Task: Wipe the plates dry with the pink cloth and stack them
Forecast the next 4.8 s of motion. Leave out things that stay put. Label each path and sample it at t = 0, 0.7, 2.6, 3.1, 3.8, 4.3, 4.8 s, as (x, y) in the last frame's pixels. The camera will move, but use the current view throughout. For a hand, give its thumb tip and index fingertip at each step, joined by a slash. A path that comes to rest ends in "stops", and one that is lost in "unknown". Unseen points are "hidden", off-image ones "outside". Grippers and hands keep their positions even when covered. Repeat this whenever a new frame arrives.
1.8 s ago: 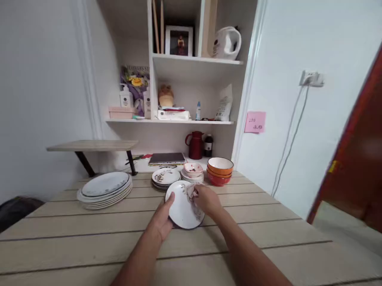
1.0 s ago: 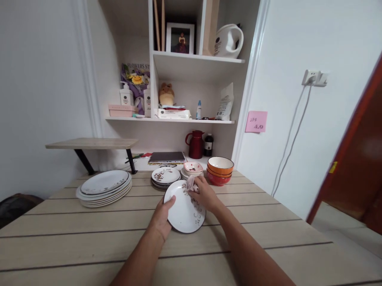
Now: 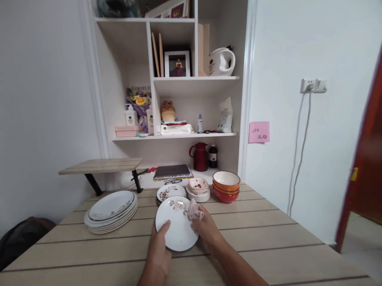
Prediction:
small white floral plate with dark rim: (177, 223) (172, 225) (173, 191) stops
pink cloth: (195, 211) (208, 207) (200, 209) (199, 210) stops
left hand: (173, 221)/(167, 212) (168, 232)/(162, 227) (159, 190)/(155, 188) (164, 190)/(162, 189) (174, 206)/(175, 198) (172, 204)/(174, 200) (164, 214)/(166, 196)
right hand: (193, 224)/(189, 212) (207, 208)/(207, 203) (198, 212)/(196, 203) (198, 214)/(195, 204) (197, 215)/(194, 205) (197, 216)/(194, 207) (196, 216)/(193, 208)

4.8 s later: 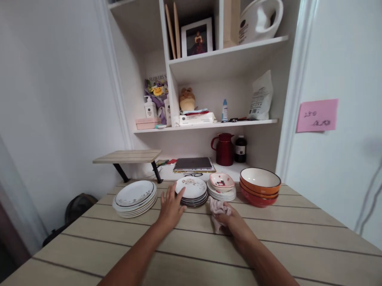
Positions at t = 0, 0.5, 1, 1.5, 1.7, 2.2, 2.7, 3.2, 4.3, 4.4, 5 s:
larger white floral plate with dark rim: (135, 193) (135, 193) (133, 195) (158, 210) (190, 228) (226, 218) (212, 240) (203, 227) stops
pink cloth: (218, 213) (217, 213) (217, 213) (197, 236) (214, 255) (225, 234) (235, 215) (244, 197) (228, 204) (234, 202) (235, 200)
left hand: (181, 207)/(183, 190) (143, 209)/(143, 198) (138, 208)/(143, 204) (155, 232)/(164, 226) (188, 258)/(194, 251) (193, 210)/(191, 194) (202, 228)/(206, 221) (195, 220)/(199, 218) stops
right hand: (216, 217)/(213, 207) (214, 219)/(212, 208) (213, 219)/(212, 210) (199, 221)/(194, 230) (202, 219)/(197, 229) (239, 216)/(229, 209) (218, 213)/(217, 210) (251, 189)/(245, 184) (226, 205)/(230, 203) (234, 200)/(239, 201) (235, 199)/(238, 196)

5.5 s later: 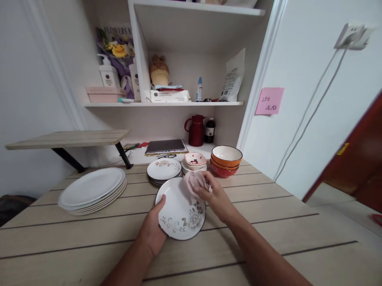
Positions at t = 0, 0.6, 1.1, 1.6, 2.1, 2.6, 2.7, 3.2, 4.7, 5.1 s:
larger white floral plate with dark rim: (180, 208) (180, 209) (185, 212) (189, 217) (190, 217) (190, 218) (190, 219) (191, 219) (186, 214) (188, 216)
pink cloth: (196, 184) (175, 214) (188, 193) (176, 205) (190, 192) (176, 210) (174, 215) (190, 190) (189, 193) (174, 217)
left hand: (170, 197)/(176, 195) (166, 193)/(181, 193) (170, 195)/(178, 193) (169, 194)/(183, 196) (171, 195)/(185, 194) (167, 193)/(187, 197) (166, 193)/(187, 198) (168, 194)/(186, 196) (172, 197)/(178, 196) (169, 195)/(183, 197)
right hand: (195, 189)/(194, 180) (185, 228)/(172, 213) (195, 202)/(185, 191) (184, 211)/(173, 204) (193, 198)/(189, 190) (178, 219)/(169, 210) (177, 223)/(169, 218) (195, 195)/(187, 189) (195, 198)/(186, 194) (181, 224)/(170, 221)

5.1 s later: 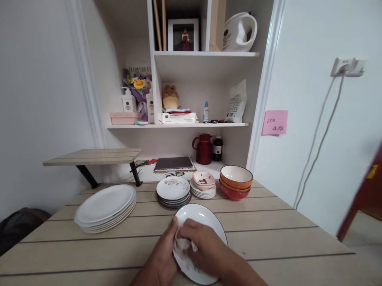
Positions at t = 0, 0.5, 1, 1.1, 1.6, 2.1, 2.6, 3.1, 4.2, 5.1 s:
pink cloth: (185, 242) (196, 254) (208, 247) (194, 251) (209, 244) (205, 226) (196, 214) (182, 224) (191, 214) (204, 223)
left hand: (180, 216)/(194, 220) (179, 216)/(196, 219) (179, 216)/(196, 219) (181, 215)/(197, 219) (181, 215)/(198, 220) (183, 218)/(195, 222) (185, 219)/(194, 221) (170, 213)/(194, 217) (176, 213)/(195, 218) (178, 214)/(196, 221)
right hand: (193, 252)/(181, 246) (201, 261)/(190, 254) (213, 253)/(201, 246) (202, 257)/(189, 252) (213, 250)/(201, 244) (213, 236)/(202, 229) (201, 220)/(193, 215) (183, 234)/(179, 227) (197, 222)/(190, 218) (210, 232)/(203, 225)

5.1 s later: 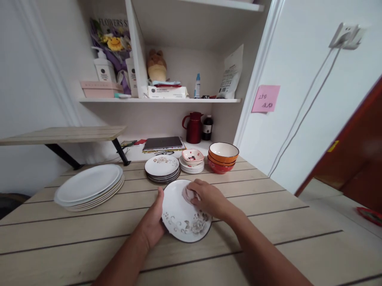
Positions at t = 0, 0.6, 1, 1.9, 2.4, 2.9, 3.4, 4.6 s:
pink cloth: (190, 194) (182, 189) (186, 224) (170, 210) (199, 206) (187, 190) (170, 207) (197, 204)
right hand: (196, 200)/(189, 195) (186, 196)/(180, 191) (195, 236)/(187, 228) (175, 215)/(167, 209) (204, 216)/(197, 209) (190, 197)/(184, 191) (173, 217)/(167, 208) (204, 211)/(195, 205)

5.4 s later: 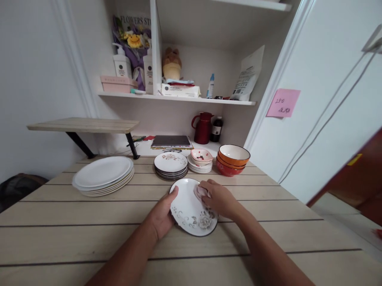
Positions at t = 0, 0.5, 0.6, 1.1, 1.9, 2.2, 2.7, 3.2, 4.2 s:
larger white floral plate with dark rim: (193, 207) (191, 203) (190, 204) (189, 202) (193, 205) (193, 206) (191, 200) (189, 201) (193, 207)
pink cloth: (201, 192) (189, 185) (188, 190) (191, 197) (187, 192) (191, 194) (188, 190) (186, 189) (192, 218)
right hand: (206, 199)/(200, 193) (190, 192)/(184, 188) (192, 195)/(186, 191) (202, 218)/(184, 192) (196, 201)/(186, 195) (198, 203)/(190, 198) (196, 200)/(189, 197) (195, 199)/(187, 195) (201, 224)/(184, 212)

